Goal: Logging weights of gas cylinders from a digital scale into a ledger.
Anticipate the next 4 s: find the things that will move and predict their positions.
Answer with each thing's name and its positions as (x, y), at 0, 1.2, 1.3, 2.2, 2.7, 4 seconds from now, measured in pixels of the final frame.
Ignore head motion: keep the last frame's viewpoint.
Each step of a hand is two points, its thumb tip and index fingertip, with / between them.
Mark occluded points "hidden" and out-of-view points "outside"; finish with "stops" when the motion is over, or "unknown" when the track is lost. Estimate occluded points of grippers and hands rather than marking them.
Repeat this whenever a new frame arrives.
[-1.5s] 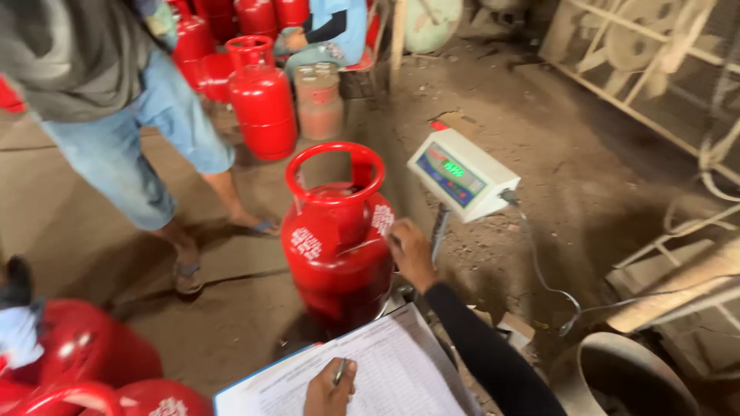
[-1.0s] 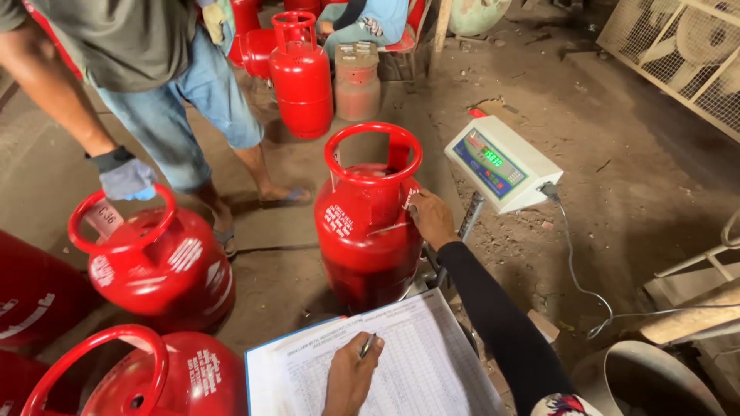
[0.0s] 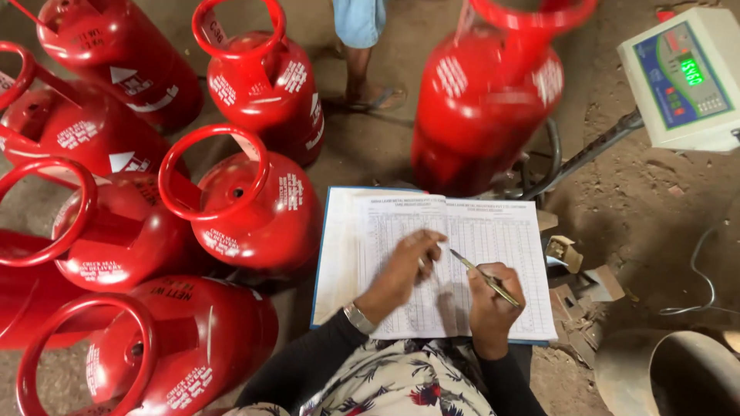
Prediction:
dark ballpoint pen: (486, 278) (459, 341) (464, 343) (477, 339) (437, 268) (518, 60)
small white chalk piece: (421, 263) (403, 226) (403, 227) (403, 231) hidden hidden
left hand: (433, 237)/(446, 248) (421, 226)/(418, 226) (421, 226)/(418, 226) (422, 232)/(418, 228) (449, 250)/(459, 257) (538, 65)/(537, 48)
right hand: (470, 273)/(475, 270) (437, 323)/(442, 324) (442, 323)/(445, 327) (457, 320)/(458, 328) (452, 276)/(457, 257) (415, 280)/(417, 270)

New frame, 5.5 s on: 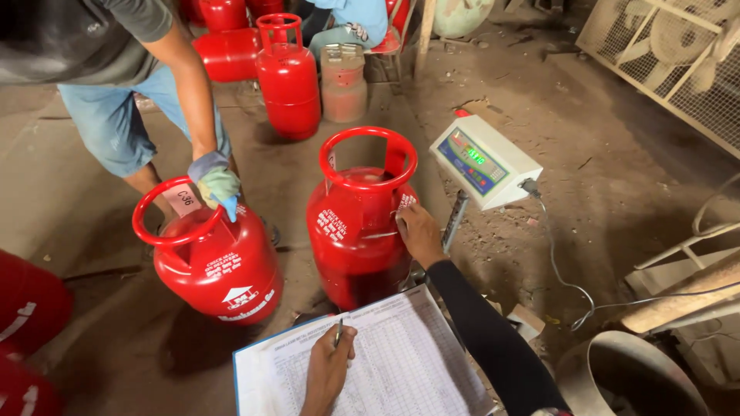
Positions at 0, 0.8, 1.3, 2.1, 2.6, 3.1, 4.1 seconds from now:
dark ballpoint pen: (338, 334) (369, 399) (364, 402) (410, 332) (408, 334) (411, 333) (389, 340)
blue-covered ledger book: (364, 370) (364, 370) (367, 376) (362, 391) (357, 380) stops
left hand: (351, 329)/(354, 346) (333, 370)/(361, 367) (278, 395)/(268, 383) (387, 372)/(383, 350) (383, 370)/(375, 350) (384, 370)/(375, 350) (372, 333)/(379, 334)
right hand: (400, 219)/(401, 217) (353, 407)/(353, 395) outside/(350, 403) (400, 322)/(392, 316) (396, 329)/(398, 333) (398, 327)/(401, 335) (378, 335)/(380, 333)

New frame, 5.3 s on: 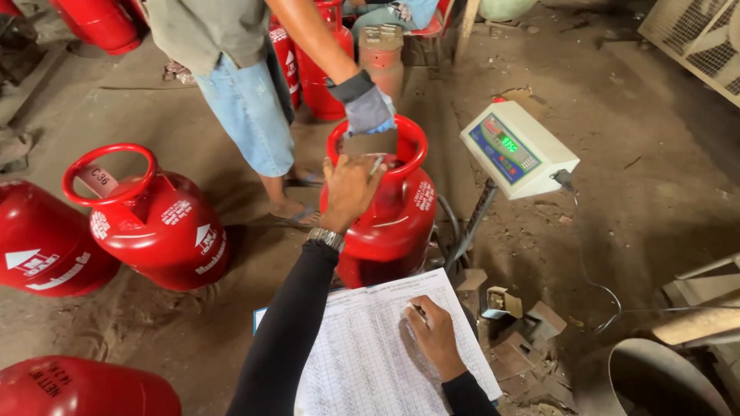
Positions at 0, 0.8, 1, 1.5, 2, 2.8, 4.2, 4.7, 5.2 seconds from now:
dark ballpoint pen: (376, 165) (359, 172) (353, 211) (340, 300) (348, 307) (370, 350) (371, 358) (348, 344) (349, 342)
left hand: (385, 170)/(377, 166) (374, 174)/(369, 156) (333, 207)/(335, 191) (352, 299)/(363, 304) (360, 304)/(368, 309) (358, 317)/(386, 312) (302, 366)/(289, 346) stops
right hand: (408, 310)/(409, 307) (412, 312)/(408, 302) (413, 314)/(405, 304) (416, 301)/(414, 291) (422, 215)/(425, 212) (371, 347)/(369, 334) (360, 356)/(350, 344) (330, 338)/(335, 344) (331, 336)/(335, 342)

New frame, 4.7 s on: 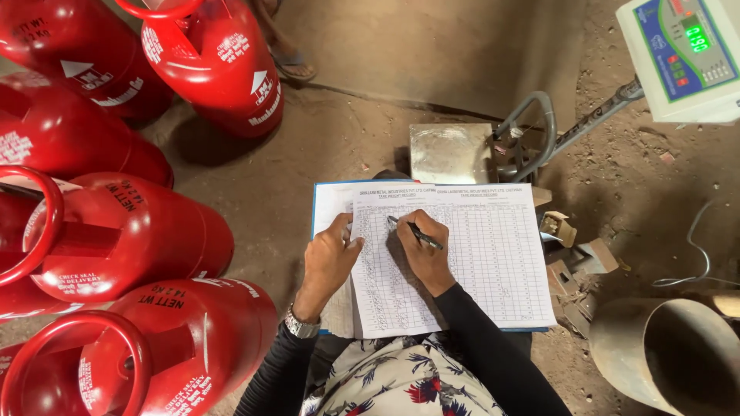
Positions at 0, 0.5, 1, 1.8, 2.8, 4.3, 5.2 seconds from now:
dark ballpoint pen: (417, 233) (418, 232) (423, 231) (423, 231) (435, 252) (430, 211) (434, 269)
left hand: (362, 240)/(353, 219) (361, 241)/(353, 222) (363, 240)/(354, 221) (543, 48)/(536, 13) (521, 30)/outside (446, 208)/(444, 221) (417, 238)/(442, 249)
right hand: (400, 222)/(403, 229) (401, 220)/(403, 227) (405, 218)/(407, 227) (406, 223)/(407, 228) (417, 243)/(411, 245) (559, 94)/(563, 92) (432, 273)/(432, 263)

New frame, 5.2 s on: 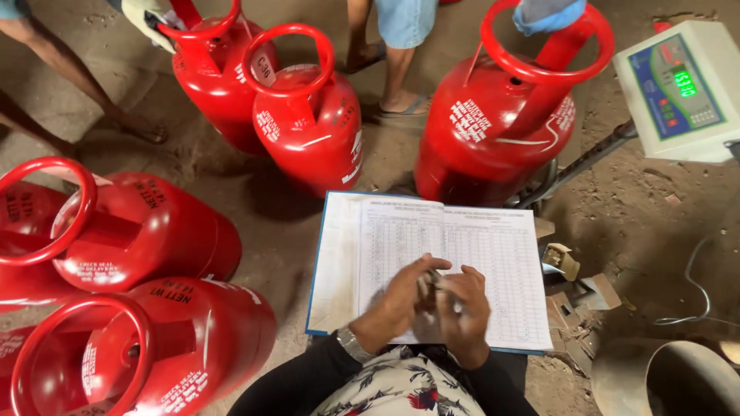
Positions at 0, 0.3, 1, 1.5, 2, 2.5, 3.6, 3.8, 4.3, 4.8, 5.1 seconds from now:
dark ballpoint pen: (439, 289) (426, 295) (627, 350) (529, 319) (536, 324) (539, 322) (457, 276) (470, 170) (537, 79) (523, 75) (440, 107)
small white chalk piece: hidden hidden hidden hidden hidden hidden hidden (510, 279) (493, 270) (492, 272) (487, 269)
left hand: (425, 257)/(448, 271) (362, 253)/(358, 236) (380, 255)/(380, 231) (443, 268)/(442, 236) (444, 266)/(441, 238) (445, 269)/(442, 240) (471, 256)/(484, 260) (490, 166)/(497, 162) (550, 85)/(544, 77) (536, 87)/(542, 77) (457, 107)/(464, 121)
right hand: (436, 292)/(437, 282) (404, 310)/(417, 278) (602, 322)/(608, 318) (517, 303)/(522, 298) (521, 303)/(521, 308) (524, 302)/(524, 312) (481, 287)/(485, 281) (512, 282)/(511, 276) (491, 273)/(487, 271) (490, 275)/(487, 264) (488, 274)/(483, 262)

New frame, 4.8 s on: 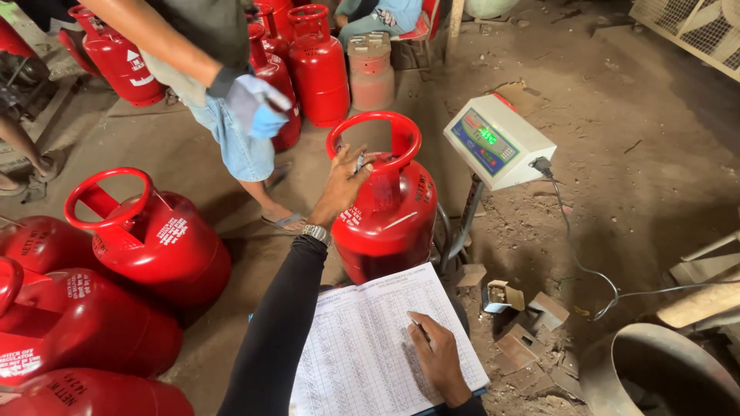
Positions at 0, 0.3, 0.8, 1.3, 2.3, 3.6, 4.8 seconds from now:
dark ballpoint pen: (358, 163) (307, 209) (338, 309) (348, 309) (383, 373) (386, 389) (340, 372)
blue-covered ledger book: (370, 347) (370, 347) (370, 347) (370, 347) (370, 347) (360, 352) (353, 350)
small white chalk piece: (414, 321) (411, 321) (420, 305) (413, 187) hidden hidden hidden
left hand: (370, 168)/(374, 158) (321, 204)/(332, 211) (352, 307)/(356, 316) (363, 307)/(364, 313) (375, 340)/(405, 348) (301, 351)/(293, 329) (300, 392)/(274, 343)
right hand: (410, 326)/(410, 316) (412, 325)/(408, 316) (419, 314)/(418, 301) (415, 194)/(417, 190) (384, 374)/(379, 369) (393, 397)/(369, 372) (322, 367)/(325, 372)

